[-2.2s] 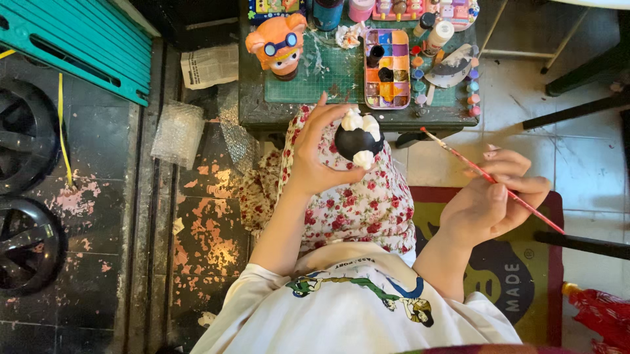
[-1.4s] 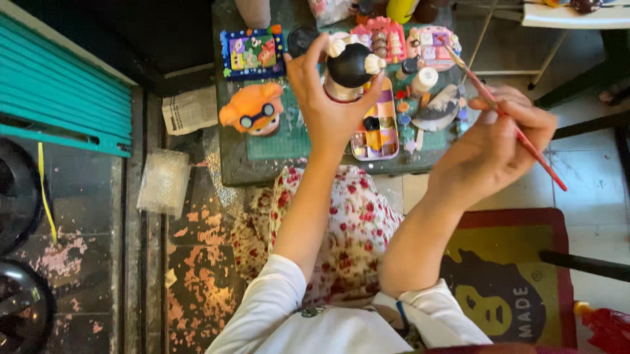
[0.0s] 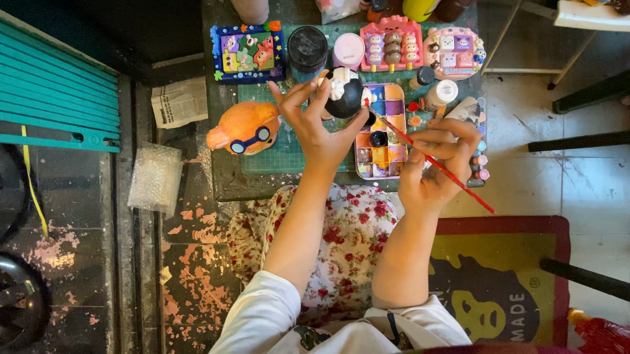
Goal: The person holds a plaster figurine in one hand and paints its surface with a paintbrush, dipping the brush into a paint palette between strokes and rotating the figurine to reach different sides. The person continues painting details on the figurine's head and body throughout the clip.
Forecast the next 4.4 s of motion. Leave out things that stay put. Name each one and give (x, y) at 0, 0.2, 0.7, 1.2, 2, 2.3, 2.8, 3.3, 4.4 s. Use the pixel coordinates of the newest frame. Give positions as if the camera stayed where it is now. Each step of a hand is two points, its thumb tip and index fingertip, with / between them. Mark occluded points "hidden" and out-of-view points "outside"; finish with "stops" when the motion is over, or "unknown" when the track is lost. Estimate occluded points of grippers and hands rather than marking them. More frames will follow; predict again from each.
left hand: (365, 104)/(326, 85) (366, 104)/(329, 85) (365, 102)/(333, 87) (362, 103)/(335, 89) (363, 103)/(336, 90) (362, 102)/(334, 90) (363, 106)/(339, 92) (359, 105)/(342, 88) (361, 104)/(344, 93)

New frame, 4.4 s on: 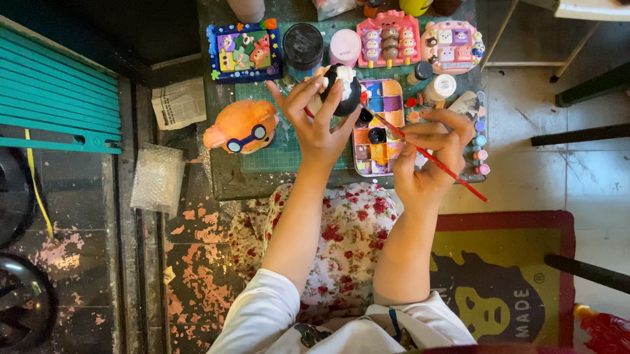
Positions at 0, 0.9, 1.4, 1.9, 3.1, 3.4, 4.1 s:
thin red paintbrush: (425, 153) (425, 149) (417, 145) (415, 145) (413, 146) (414, 145) (418, 141)
left hand: (359, 100)/(341, 89) (362, 100)/(321, 68) stops
right hand: (408, 144)/(415, 145) (413, 137)/(418, 138) (406, 131)/(410, 134) (402, 129)/(408, 133) (398, 131)/(402, 133) (398, 131)/(405, 135) (408, 133)/(412, 132)

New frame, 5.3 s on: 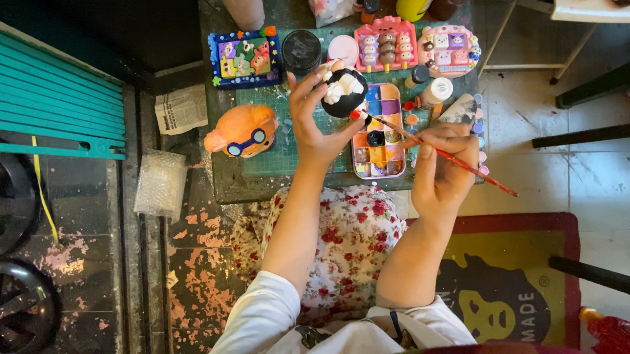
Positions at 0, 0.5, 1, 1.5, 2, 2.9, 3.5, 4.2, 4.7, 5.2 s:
black-haired plaster doll figurine: (344, 92) (344, 92) (344, 92) (344, 91) (343, 91) (345, 94) (356, 112) (358, 113) (357, 114) (352, 104)
thin red paintbrush: (440, 153) (432, 156) (434, 154) (435, 153) (433, 155) (463, 143) (455, 164) (438, 161) (451, 156) (466, 119)
left hand: (364, 114)/(325, 90) (364, 114)/(328, 93) (364, 114)/(329, 94) (364, 114)/(327, 94) (363, 113)/(324, 91) (363, 116)/(322, 62) (346, 121)/(360, 80) (350, 127)/(363, 82) (349, 126)/(363, 81) (350, 109)/(347, 73)
right hand: (425, 142)/(432, 142) (412, 142)/(418, 143) (418, 139)/(423, 139) (417, 138)/(424, 141) (414, 139)/(420, 143) (459, 136)/(465, 134) (437, 151)/(446, 149) (413, 145)/(423, 146) (433, 141)/(441, 143) (454, 110)/(455, 117)

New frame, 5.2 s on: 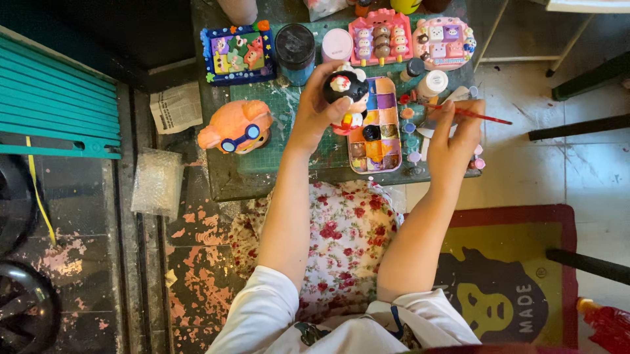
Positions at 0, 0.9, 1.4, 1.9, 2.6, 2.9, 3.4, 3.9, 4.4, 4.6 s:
black-haired plaster doll figurine: (348, 98) (349, 96) (354, 107) (357, 118) (360, 102) (357, 95) (350, 93) (346, 91) stops
thin red paintbrush: (462, 112) (437, 106) (495, 122) (454, 147) (477, 151) (462, 155) (446, 156) (442, 156) stops
left hand: (345, 104)/(342, 67) (347, 96)/(344, 65) (348, 113)/(358, 77) (350, 128)/(368, 88) (371, 130)/(349, 69) (367, 124)/(339, 69) (366, 118)/(336, 70) (366, 112)/(334, 71) (364, 110)/(330, 71) (365, 111)/(329, 73)
right hand: (449, 103)/(451, 110) (426, 103)/(427, 105) (498, 115)/(492, 121) (443, 134)/(448, 136) (471, 137)/(474, 141) (454, 141)/(457, 145) (433, 142)/(442, 146) (431, 142)/(440, 146) stops

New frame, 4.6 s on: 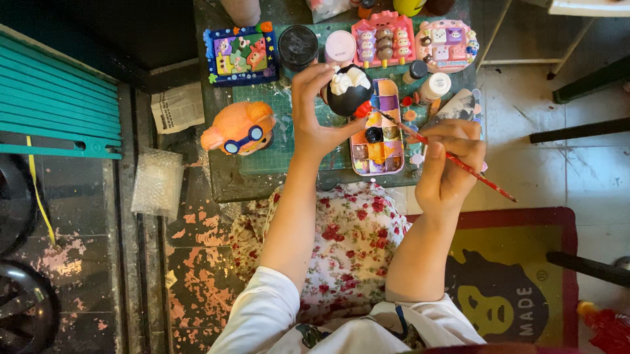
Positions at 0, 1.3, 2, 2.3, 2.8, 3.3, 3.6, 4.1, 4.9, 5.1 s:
thin red paintbrush: (445, 154) (442, 151) (444, 151) (444, 149) (438, 154) (444, 152) (469, 149) (443, 149) (440, 108) (438, 108)
left hand: (367, 113)/(332, 74) (369, 117)/(327, 82) (369, 118)/(326, 82) (369, 121)/(326, 80) (368, 118)/(326, 81) (368, 120)/(325, 79) (365, 117)/(323, 68) (356, 116)/(339, 60) (345, 88)/(347, 73) (344, 87)/(348, 75)
right hand: (433, 141)/(440, 146) (432, 138)/(439, 144) (436, 138)/(441, 144) (437, 137)/(442, 143) (427, 140)/(435, 145) (437, 139)/(441, 143) (467, 139)/(470, 143) (443, 143)/(448, 143) (430, 104)/(432, 105) (429, 106)/(430, 107)

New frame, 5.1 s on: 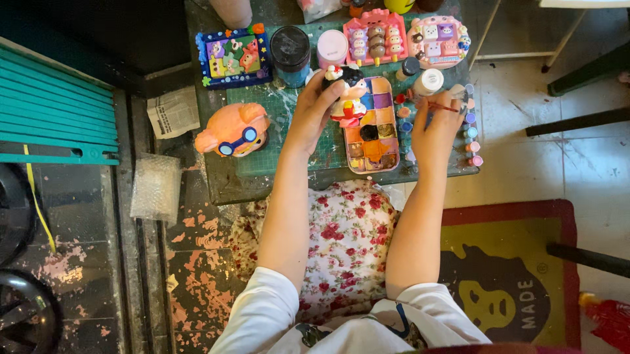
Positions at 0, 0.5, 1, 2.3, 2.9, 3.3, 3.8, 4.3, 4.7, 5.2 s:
black-haired plaster doll figurine: (345, 95) (352, 107) (357, 121) stops
thin red paintbrush: (433, 104) (479, 116) (440, 137) (439, 138) (443, 137) (442, 137) (443, 138) (447, 130) stops
left hand: (338, 86)/(342, 74) (343, 96)/(353, 85) (353, 114)/(359, 92) (353, 116)/(358, 92) (353, 119)/(361, 93) stops
right hand: (424, 102)/(425, 103) (479, 113)/(479, 117) (428, 125)/(436, 128) (427, 127)/(433, 128) (430, 127)/(438, 129) (430, 127)/(438, 129) (431, 127)/(441, 129) (447, 119)/(453, 126) stops

